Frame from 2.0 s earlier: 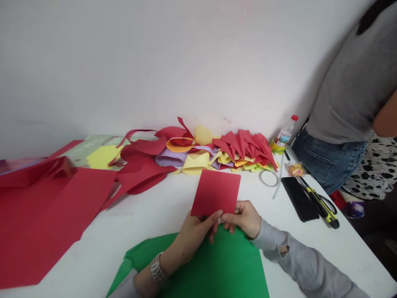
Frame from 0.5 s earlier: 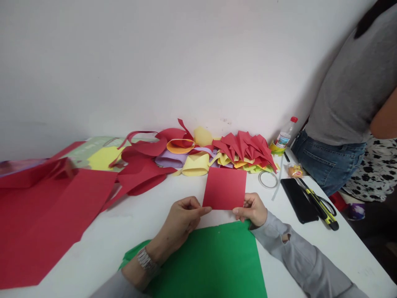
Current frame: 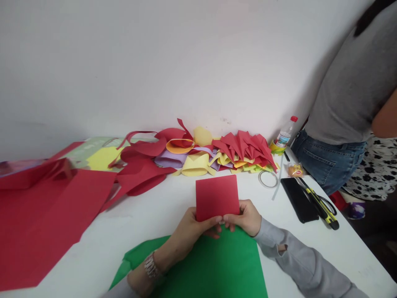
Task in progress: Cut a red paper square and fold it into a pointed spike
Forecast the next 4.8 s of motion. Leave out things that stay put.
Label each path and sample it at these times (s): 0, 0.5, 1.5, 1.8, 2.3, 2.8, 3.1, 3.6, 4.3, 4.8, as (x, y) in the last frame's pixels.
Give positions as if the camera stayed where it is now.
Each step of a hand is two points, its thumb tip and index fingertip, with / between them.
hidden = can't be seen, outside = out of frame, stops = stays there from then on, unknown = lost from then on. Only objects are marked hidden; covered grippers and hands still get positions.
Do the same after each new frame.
small folded red paper: (217, 198) (214, 194) (220, 199) (224, 191) (226, 189) (223, 190) (223, 200) (222, 194) (228, 191) (223, 190)
left hand: (224, 217)/(221, 220) (223, 214)/(219, 219) (227, 218)/(222, 224) (222, 213)/(215, 218) (218, 210)/(206, 216) (220, 212)/(215, 215) (226, 219)/(224, 225) (225, 215)/(217, 222) (216, 206)/(214, 213) (219, 210)/(208, 220)
right hand: (221, 219)/(222, 219) (226, 209)/(240, 210) (222, 216)/(227, 221) (228, 207)/(233, 212) (234, 206)/(239, 207) (233, 205)/(239, 208) (222, 223)/(224, 220) (223, 216)/(225, 214) (232, 214)/(235, 211) (237, 202)/(246, 204)

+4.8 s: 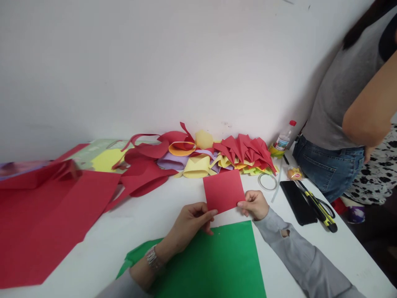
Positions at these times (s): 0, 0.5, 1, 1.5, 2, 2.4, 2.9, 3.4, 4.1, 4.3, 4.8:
small folded red paper: (224, 192) (226, 196) (226, 209) (225, 213) (226, 208) (224, 209) (218, 206) (218, 206) stops
left hand: (220, 211)/(209, 221) (216, 207)/(211, 213) (215, 207)/(214, 212) (209, 199)/(214, 206) (218, 209)/(211, 221) (217, 208)/(209, 222) (202, 195)/(202, 204) (207, 230)/(221, 226) (207, 238)/(222, 230) (208, 237)/(221, 233) (207, 241)/(220, 233)
right hand: (237, 203)/(246, 206) (236, 211)/(237, 210) (237, 204)/(235, 210) (235, 207)/(237, 214) (232, 205)/(236, 183) (236, 205)/(232, 204) (236, 227)/(226, 227) (239, 228)/(235, 228) (234, 209)/(234, 204) (234, 207)/(233, 203) (236, 204)/(232, 203)

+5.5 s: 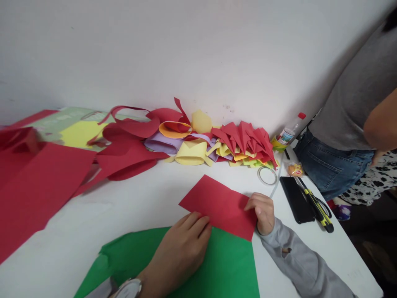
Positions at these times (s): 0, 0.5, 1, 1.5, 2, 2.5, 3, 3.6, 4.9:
small folded red paper: (219, 206) (218, 205) (214, 198) (210, 198) stops
left hand: (204, 231)/(211, 230) (213, 229)/(215, 228) (215, 223)/(214, 228) (211, 232)/(216, 230) (211, 231)/(214, 230) (208, 238)/(219, 225) (205, 243)/(218, 226) (209, 241)/(217, 224) (209, 242)/(218, 225)
right hand: (259, 208)/(245, 215) (248, 211)/(238, 220) (236, 207)/(235, 201) (229, 199)/(231, 194) (232, 195)/(230, 193) (232, 194)/(228, 193) (233, 195)/(228, 193) (233, 195)/(228, 193) (226, 203)/(231, 193)

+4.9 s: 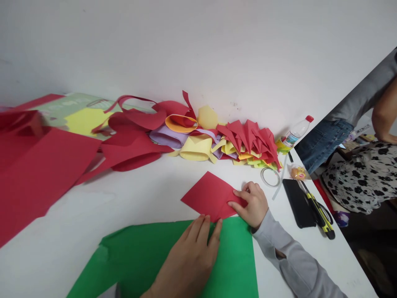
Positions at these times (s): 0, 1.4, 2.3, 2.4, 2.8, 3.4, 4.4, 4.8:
left hand: (210, 240)/(219, 223) (208, 239)/(218, 229) (213, 233)/(221, 223) (212, 231)/(221, 223) (212, 223)/(221, 220) (211, 223)/(217, 219) (209, 219)/(212, 217) (211, 228)/(219, 225)
right hand: (229, 202)/(233, 192) (245, 206)/(251, 183) (251, 198)/(249, 190) (239, 216)/(240, 201) (225, 220)/(227, 211) (235, 214)/(230, 211) (238, 209)/(237, 197) (226, 219)/(227, 220)

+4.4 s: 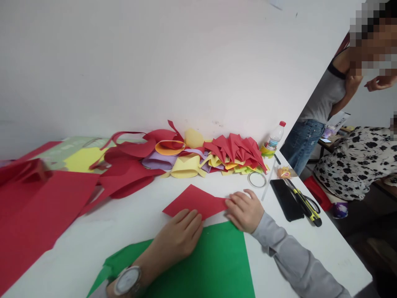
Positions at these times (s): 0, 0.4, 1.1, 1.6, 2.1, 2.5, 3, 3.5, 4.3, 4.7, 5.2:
small folded red paper: (196, 203) (195, 206) (199, 202) (198, 200) (202, 199) (193, 207) (202, 202) (201, 202) (176, 206) (185, 209) (202, 200)
left hand: (199, 226)/(203, 225) (203, 234)/(212, 231) (197, 219)/(195, 224) (196, 222)/(200, 224) (194, 223)/(201, 221) (204, 238)/(213, 233) (196, 226)/(201, 225) (189, 228)/(199, 225) (191, 227)/(200, 222) (199, 234)/(208, 229) (190, 223)/(199, 221)
right hand: (227, 213)/(225, 202) (216, 224)/(218, 225) (232, 206)/(244, 213) (227, 212)/(232, 201) (222, 216)/(221, 213) (215, 227)/(214, 229) (228, 216)/(223, 216) (232, 215)/(225, 214) (240, 205)/(233, 205) (220, 219)/(218, 220) (235, 204)/(232, 202)

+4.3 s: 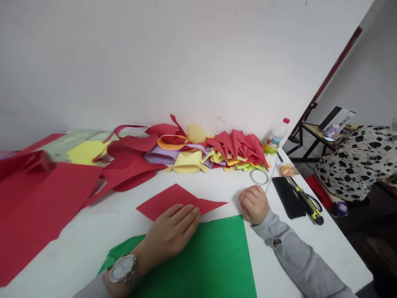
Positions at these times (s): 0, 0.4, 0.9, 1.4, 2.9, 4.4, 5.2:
small folded red paper: (178, 201) (187, 204) (204, 195) (211, 203) (216, 202) stops
left hand: (193, 222)/(202, 217) (201, 229)/(210, 224) (192, 218)/(201, 216) (193, 200)/(196, 204) (194, 231)/(216, 221) (196, 229)/(213, 229) (196, 229)/(213, 225)
right hand: (242, 202)/(235, 201) (222, 215)/(220, 216) (238, 200)/(234, 199) (221, 233)/(217, 213) (227, 202)/(228, 197) stops

